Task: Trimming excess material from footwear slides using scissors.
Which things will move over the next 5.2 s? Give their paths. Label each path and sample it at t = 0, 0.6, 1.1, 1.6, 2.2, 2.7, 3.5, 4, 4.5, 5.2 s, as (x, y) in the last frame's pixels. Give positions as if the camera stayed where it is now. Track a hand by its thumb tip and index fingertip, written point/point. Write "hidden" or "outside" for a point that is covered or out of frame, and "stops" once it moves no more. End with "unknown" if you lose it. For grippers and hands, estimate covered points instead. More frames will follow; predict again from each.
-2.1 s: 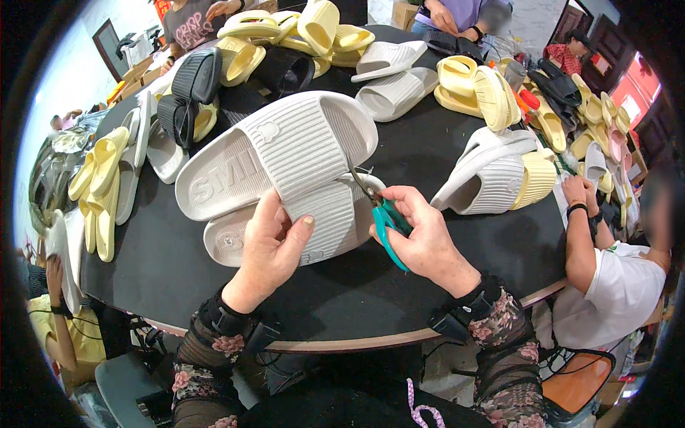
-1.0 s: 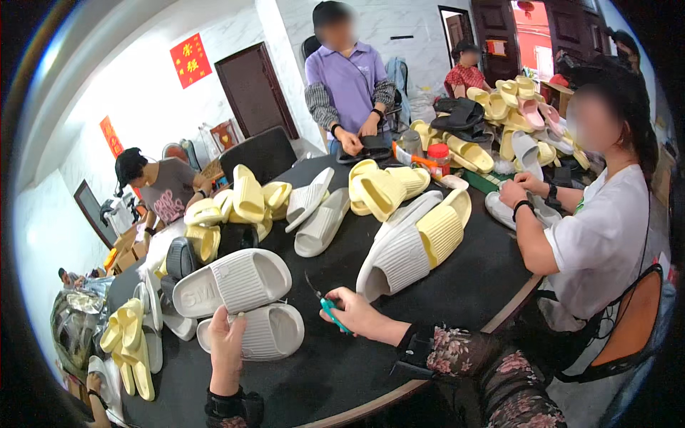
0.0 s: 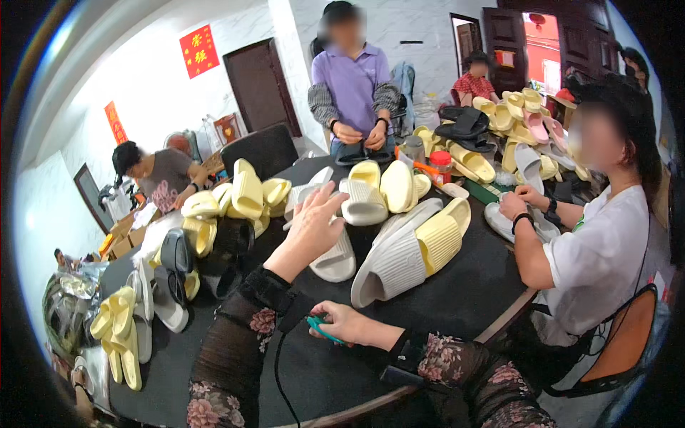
teal-handled scissors: (318, 324) (317, 324) (319, 322) (318, 325) (318, 326) (320, 325) (324, 306) (319, 312) stops
pair of black slides: (175, 264) (175, 264) (171, 260) (169, 260) (171, 257) (171, 257) (239, 339) (251, 331) (264, 336) (250, 351)
left hand: (338, 220)/(345, 195) (216, 258)/(205, 233) (191, 273)/(168, 253) (181, 277)/(160, 260) (178, 261)/(162, 248) (173, 263)/(157, 254) (252, 360)/(236, 332) (231, 324)/(225, 313) (258, 332)/(254, 316) (223, 355)/(225, 343)

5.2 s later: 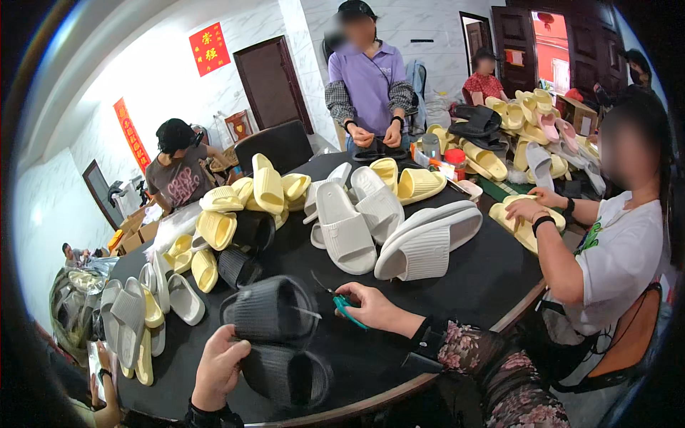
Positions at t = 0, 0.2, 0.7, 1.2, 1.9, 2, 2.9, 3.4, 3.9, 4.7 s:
teal-handled scissors: (340, 303) (343, 299) (330, 290) (325, 316) (326, 316) (326, 317) (324, 320) (323, 319) (331, 315) (327, 309)
pair of black slides: (276, 340) (270, 321) (247, 298) (234, 293) (250, 306) (250, 306) (248, 305) (255, 305) (261, 305) (263, 304)
left hand: (248, 345)/(249, 333) (247, 330)/(245, 315) (258, 304)/(244, 293) (248, 316)/(226, 298) (254, 315)/(244, 302) (253, 314)/(243, 302) (253, 317)/(239, 301) (266, 322)/(249, 304) (270, 323)/(253, 304) (272, 328)/(258, 303)
right hand: (339, 308)/(336, 292) (338, 304)/(336, 287) (321, 299)/(322, 276) (321, 330)/(318, 299) (320, 330)/(318, 303) (321, 330)/(319, 304) (326, 333)/(321, 309) (325, 332)/(322, 309) (328, 326)/(326, 305) (324, 322)/(323, 297)

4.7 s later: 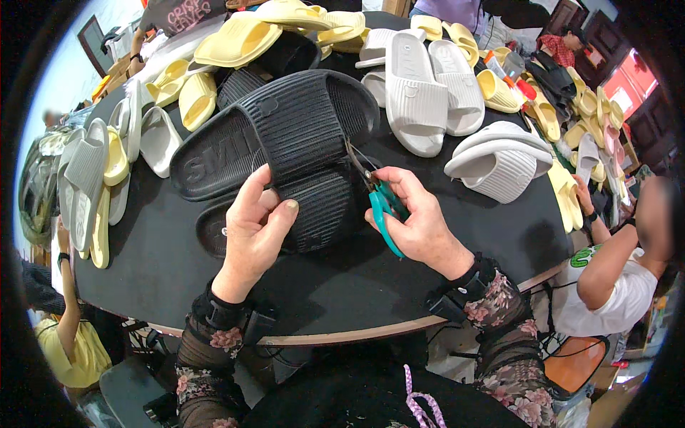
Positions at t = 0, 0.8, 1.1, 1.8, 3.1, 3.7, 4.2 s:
teal-handled scissors: (379, 196) (383, 192) (379, 190) (394, 181) (397, 178) (381, 186) (387, 181)
pair of black slides: (284, 163) (288, 161) (287, 160) (294, 157) (303, 165) (279, 159) (277, 171)
left hand: (288, 205)/(274, 160) (291, 206)/(280, 162) (292, 210)/(286, 165) (295, 220)/(291, 174) (285, 202)/(278, 158) (263, 191)/(252, 151) (264, 190)/(260, 153)
right hand: (369, 213)/(377, 176) (372, 210)/(381, 171) (376, 219)/(380, 170) (389, 204)/(392, 158) (389, 199)/(397, 154) (385, 209)/(387, 164) (393, 200)/(391, 163)

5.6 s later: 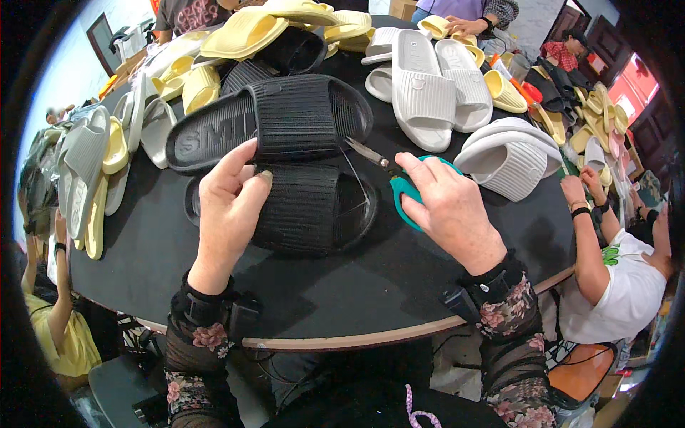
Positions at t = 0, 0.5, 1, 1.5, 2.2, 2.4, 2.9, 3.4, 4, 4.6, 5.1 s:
pair of black slides: (280, 166) (266, 158) (267, 158) (272, 161) (272, 160) (260, 156) (256, 145) (263, 144) (250, 141) stops
left hand: (263, 174)/(262, 141) (254, 161)/(247, 132) (260, 166)/(251, 134) (268, 172)/(259, 138) (261, 165)/(255, 135) (250, 156)/(238, 130) (256, 165)/(230, 137) (284, 191)/(249, 148) (260, 170)/(224, 138) (267, 173)/(231, 139) (268, 177)/(232, 140)
right hand: (406, 197)/(405, 157) (412, 201)/(408, 163) (414, 199)/(409, 162) (406, 198)/(400, 165) (406, 202)/(402, 167) (405, 205)/(401, 168) (414, 189)/(414, 152) (414, 184)/(421, 147) (398, 196)/(403, 158) (401, 194)/(408, 161) (403, 193)/(411, 157)

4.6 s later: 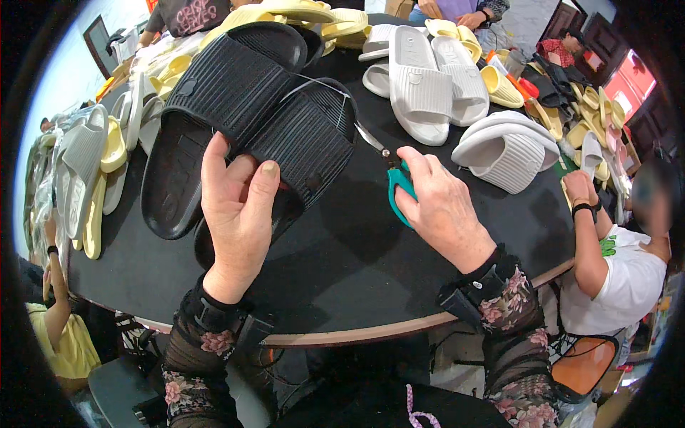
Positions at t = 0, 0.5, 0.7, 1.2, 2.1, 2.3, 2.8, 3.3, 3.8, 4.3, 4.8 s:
teal-handled scissors: (395, 169) (398, 168) (400, 164) (403, 166) (385, 183) (378, 181) (376, 179) (378, 185) (389, 183) (399, 181) (399, 178)
pair of black slides: (248, 135) (251, 139) (254, 136) (269, 135) (298, 149) (295, 154) (419, 58) (499, 92) (537, 86) (491, 81) (491, 81)
left hand: (267, 166)/(231, 134) (268, 170)/(231, 134) (272, 170)/(234, 135) (274, 178)/(240, 143) (279, 172)/(260, 140) (290, 172)/(262, 137) (407, 83)/(382, 38) (464, 108)/(454, 68) (478, 157)/(489, 100) (246, 181)/(245, 155) (212, 199)/(206, 176)
right hand: (400, 187)/(406, 154) (402, 186)/(410, 150) (404, 183)/(411, 148) (406, 181)/(412, 151) (390, 188)/(394, 165) (384, 189)/(392, 169) (384, 188)/(386, 174) (386, 190)/(390, 173) (396, 191)/(398, 174) (403, 186)/(401, 157) (404, 185)/(402, 157)

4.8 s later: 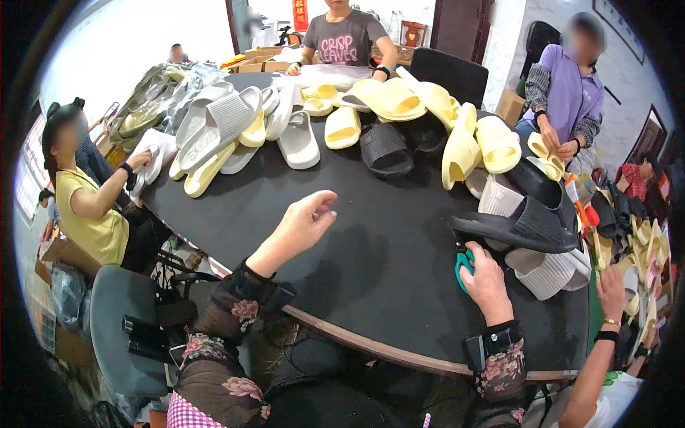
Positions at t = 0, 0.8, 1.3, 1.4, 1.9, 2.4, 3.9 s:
teal-handled scissors: (462, 258) (459, 259) (458, 259) (460, 260) (457, 257) (454, 253) (450, 315)
pair of light gray slides: (276, 108) (277, 107) (272, 107) (280, 107) (319, 139) (357, 237) (352, 273)
left hand: (331, 214)/(333, 196) (290, 147)/(268, 128) (277, 144)/(259, 123) (287, 146)/(274, 127) (296, 158)/(298, 152) (292, 267)/(306, 236) (263, 286)/(287, 290)
right hand: (464, 264)/(470, 244) (459, 268)/(468, 246) (459, 270)/(467, 247) (461, 270)/(469, 248) (460, 267)/(467, 249) (454, 263)/(462, 241) (439, 322)/(453, 300)

